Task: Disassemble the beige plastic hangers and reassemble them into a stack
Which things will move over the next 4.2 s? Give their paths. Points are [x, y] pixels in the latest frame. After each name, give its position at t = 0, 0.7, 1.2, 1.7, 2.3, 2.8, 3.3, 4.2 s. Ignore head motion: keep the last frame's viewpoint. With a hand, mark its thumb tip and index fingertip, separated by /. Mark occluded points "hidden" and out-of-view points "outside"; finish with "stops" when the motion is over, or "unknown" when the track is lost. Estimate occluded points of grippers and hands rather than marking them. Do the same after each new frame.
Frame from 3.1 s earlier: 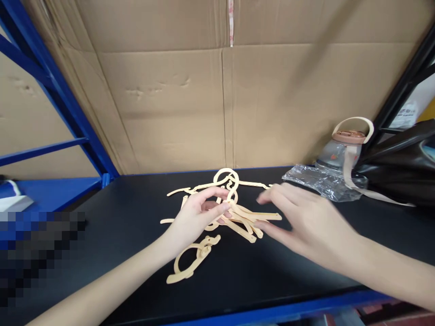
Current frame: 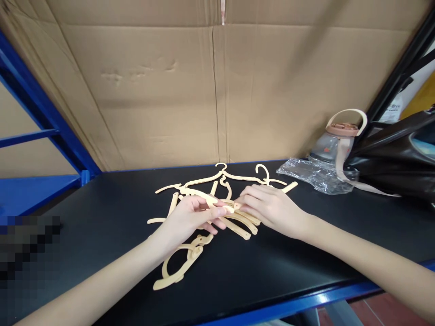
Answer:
beige plastic hanger body with hook: [267, 184] [265, 180] [257, 183] [259, 185] [266, 193] [277, 204] [281, 207] [286, 201]
left hand: [230, 207]/[229, 211] [231, 206]/[230, 215] [230, 207]/[225, 213] [231, 208]/[224, 212] [226, 212]/[221, 219] [227, 217]/[227, 227] [228, 214]/[219, 233] [231, 214]/[226, 218]
right hand: [241, 208]/[240, 207] [245, 209]/[238, 212] [243, 212]/[237, 212] [237, 214]/[236, 215] [235, 216]/[237, 220] [233, 217]/[237, 221] [235, 214]/[236, 219] [235, 214]/[237, 218]

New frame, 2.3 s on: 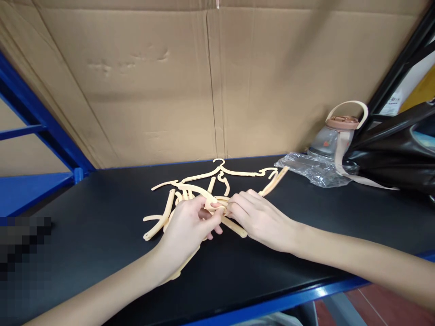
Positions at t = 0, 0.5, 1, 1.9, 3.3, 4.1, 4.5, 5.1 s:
beige plastic hanger body with hook: [264, 188] [275, 200] [280, 203] [285, 197] [232, 151] [225, 159] [191, 211] [174, 192]
beige notched hanger end piece: [205, 195] [206, 199] [201, 202] [199, 203] [144, 159] [95, 166] [42, 296] [78, 260]
left hand: [223, 209]/[218, 216] [223, 214]/[224, 225] [225, 210]/[216, 230] [227, 211]/[222, 215] [170, 158]/[175, 161] [226, 207]/[223, 216] [237, 230]/[232, 254] [224, 210]/[208, 235]
right hand: [233, 213]/[234, 216] [230, 214]/[234, 218] [232, 211]/[233, 216] [232, 211]/[234, 215] [249, 182]/[251, 194] [242, 199]/[259, 212] [233, 241]/[227, 245] [237, 194]/[227, 189]

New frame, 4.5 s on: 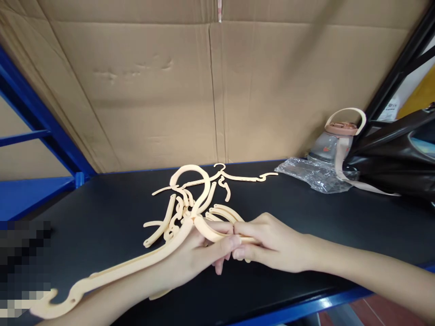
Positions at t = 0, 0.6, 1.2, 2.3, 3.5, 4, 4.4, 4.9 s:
beige plastic hanger body with hook: [193, 217] [177, 198] [176, 199] [170, 207] [169, 209] [170, 222] [165, 234] [164, 237]
beige notched hanger end piece: [45, 305] [81, 268] [86, 259] [125, 210] [124, 204] [115, 217] [66, 255] [70, 242]
beige notched hanger end piece: [226, 187] [229, 188] [244, 194] [247, 185] [254, 201] [251, 212] [248, 201] [233, 211]
left hand: [239, 237]/[234, 262] [226, 217]/[210, 242] [225, 218]/[209, 242] [213, 212]/[201, 225] [236, 235]/[242, 226] [231, 226]/[237, 234] [226, 212]/[225, 231] [223, 210]/[223, 229]
right hand: [236, 249]/[229, 252] [238, 200]/[228, 195] [241, 191]/[242, 186] [251, 190]/[246, 195] [242, 219]/[250, 227] [239, 231]/[248, 237] [247, 206]/[243, 208] [246, 213]/[236, 207]

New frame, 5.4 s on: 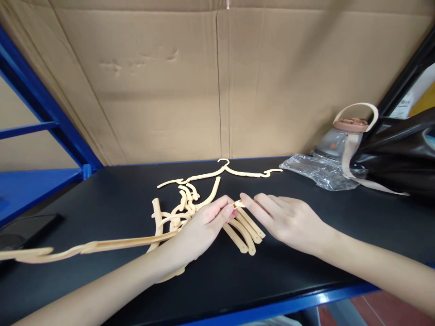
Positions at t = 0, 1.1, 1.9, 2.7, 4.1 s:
beige plastic hanger body with hook: [165, 236] [172, 223] [187, 178] [228, 135] [225, 161]
beige notched hanger end piece: [33, 255] [100, 220] [123, 209] [156, 156] [172, 179]
beige notched hanger end piece: [241, 204] hidden [267, 197] [283, 164] [271, 170]
left hand: [232, 208]/[234, 218] [241, 219]/[238, 236] [234, 217]/[248, 200] [152, 151]/[170, 159] [176, 177]/[175, 179]

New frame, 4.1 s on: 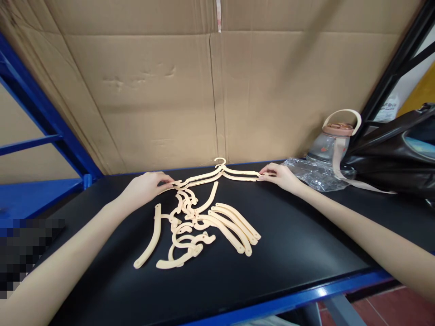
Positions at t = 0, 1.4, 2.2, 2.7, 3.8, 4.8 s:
left hand: [176, 183]/[174, 186] [172, 190]/[172, 191] [171, 184]/[170, 189] [170, 185]/[168, 190] [166, 189]/[165, 191] [182, 189]/[177, 191]
right hand: [258, 177]/[260, 176] [270, 178]/[267, 176] [268, 177]/[270, 179] [268, 175]/[270, 179] [258, 181]/[267, 179] [255, 181]/[259, 182]

